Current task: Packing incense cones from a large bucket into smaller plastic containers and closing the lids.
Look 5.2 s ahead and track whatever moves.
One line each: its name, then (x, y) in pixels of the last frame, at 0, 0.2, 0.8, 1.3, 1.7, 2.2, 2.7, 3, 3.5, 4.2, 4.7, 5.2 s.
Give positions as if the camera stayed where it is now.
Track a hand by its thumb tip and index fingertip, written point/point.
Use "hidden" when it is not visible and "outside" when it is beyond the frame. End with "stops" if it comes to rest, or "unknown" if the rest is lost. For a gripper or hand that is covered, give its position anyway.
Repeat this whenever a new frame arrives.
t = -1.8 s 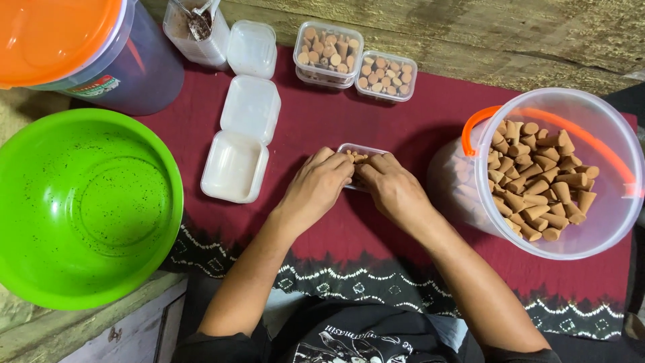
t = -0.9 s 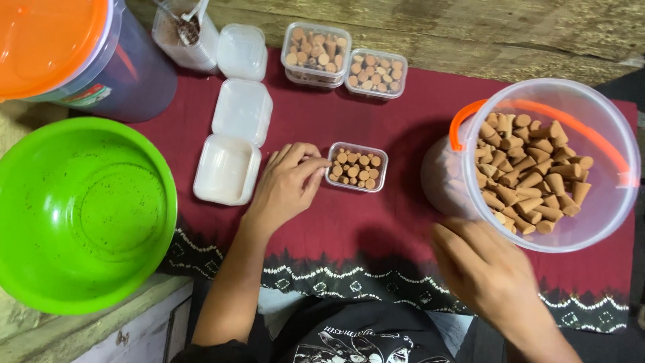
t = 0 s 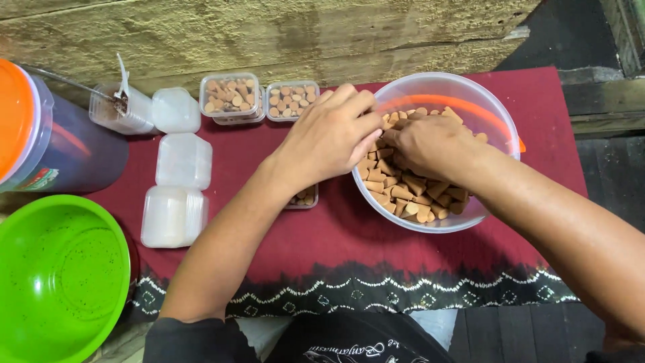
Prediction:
left hand: (379, 133)/(369, 130) (374, 133)/(369, 129) (304, 138)/(313, 130) (260, 183)/(266, 169) (262, 186)/(266, 167) (251, 178)/(266, 169) (250, 180)/(265, 173) (253, 179)/(266, 174) (252, 179)/(263, 172) (259, 174)/(271, 171) (258, 172)/(273, 170) (276, 199)/(280, 175)
right hand: (401, 152)/(394, 138) (409, 143)/(404, 139) (427, 128)/(421, 121) (363, 177)/(364, 169) (277, 205)/(279, 198) (272, 205)/(273, 198) (298, 196)/(294, 193) (346, 222)/(344, 215) (463, 177)/(443, 162) (449, 150)/(412, 149) (404, 154)/(396, 150) (408, 156)/(404, 148)

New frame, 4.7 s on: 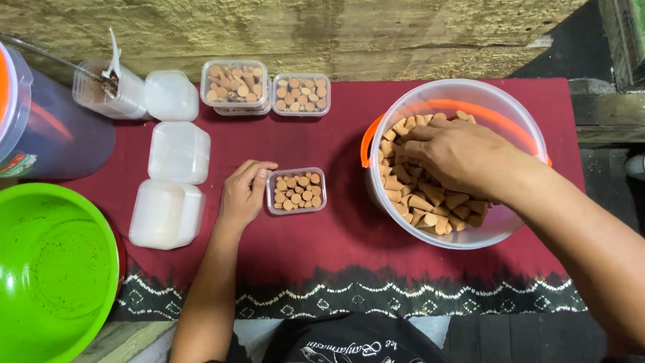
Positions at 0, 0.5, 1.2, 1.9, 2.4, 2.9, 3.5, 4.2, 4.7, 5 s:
brown incense cone: hidden (432, 161) (312, 184) hidden hidden hidden hidden hidden hidden hidden
left hand: (261, 169)/(277, 167) (280, 198)/(285, 173) (299, 219)/(298, 185) (295, 214)/(297, 188) (294, 212)/(290, 187) (293, 210)/(288, 184) (291, 214)/(288, 188) (295, 212)/(292, 185) (277, 191)/(280, 164) (289, 187)/(291, 171)
right hand: (419, 159)/(409, 154) (434, 167)/(431, 157) (316, 191)/(316, 178) (305, 185)/(300, 176) (306, 183)/(308, 185) (303, 183)/(302, 185) (309, 185)/(309, 181) (309, 185)/(310, 179) (310, 181)/(311, 158) (308, 184)/(303, 157)

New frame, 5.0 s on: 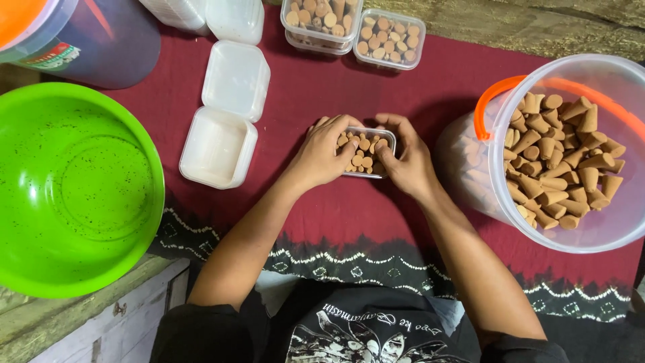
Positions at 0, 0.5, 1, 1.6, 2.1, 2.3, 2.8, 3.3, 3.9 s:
left hand: (355, 146)/(361, 129) (359, 154)/(364, 138) (351, 150)/(360, 127) (338, 156)/(348, 130) (338, 173)/(345, 144) (344, 190)/(348, 179) (343, 183)/(349, 169) (348, 177)/(358, 167) (347, 188)/(346, 120)
right hand: (377, 147)/(378, 116) (378, 148)/(375, 126) (375, 151)/(375, 130) (367, 160)/(359, 150) (383, 176)/(375, 158) (375, 187)/(365, 170) (379, 183)/(387, 149) (380, 180)/(372, 168) (377, 186)/(405, 127)

